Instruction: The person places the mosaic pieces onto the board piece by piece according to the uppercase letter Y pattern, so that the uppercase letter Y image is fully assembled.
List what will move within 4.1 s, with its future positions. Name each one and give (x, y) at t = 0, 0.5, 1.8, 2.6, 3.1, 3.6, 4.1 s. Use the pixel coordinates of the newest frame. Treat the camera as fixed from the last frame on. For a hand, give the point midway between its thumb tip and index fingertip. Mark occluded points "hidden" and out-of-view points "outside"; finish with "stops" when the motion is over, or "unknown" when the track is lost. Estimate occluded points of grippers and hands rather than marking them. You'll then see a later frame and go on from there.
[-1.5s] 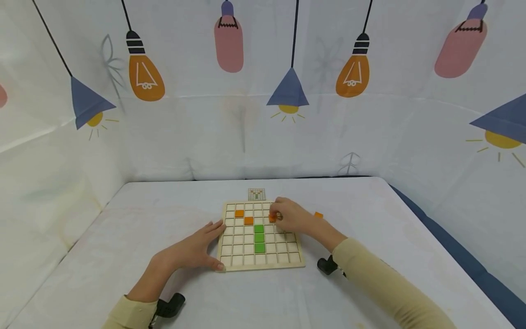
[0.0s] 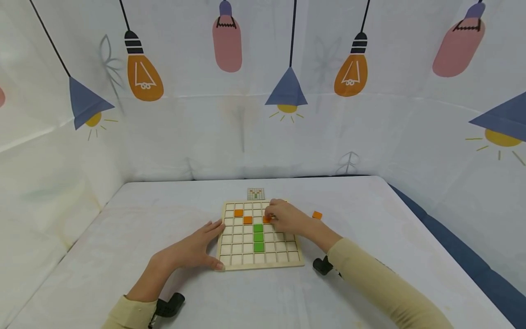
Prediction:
right hand: (269, 223) (272, 222) (293, 216) (312, 216) (317, 219) (320, 221) (321, 222)

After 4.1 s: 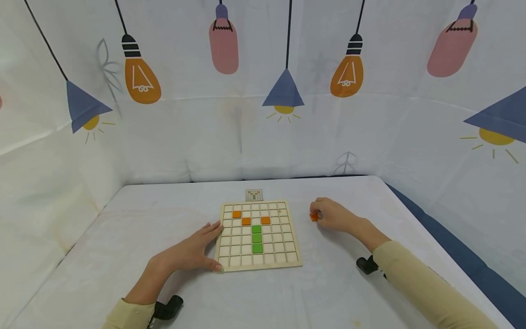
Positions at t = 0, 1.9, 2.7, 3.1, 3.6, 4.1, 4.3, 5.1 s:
orange square mosaic tile: (314, 217) (297, 214) (289, 213) (283, 213) (277, 212) (275, 211) stops
right hand: (319, 222) (300, 218) (292, 216) (287, 216) (281, 216) (278, 216) stops

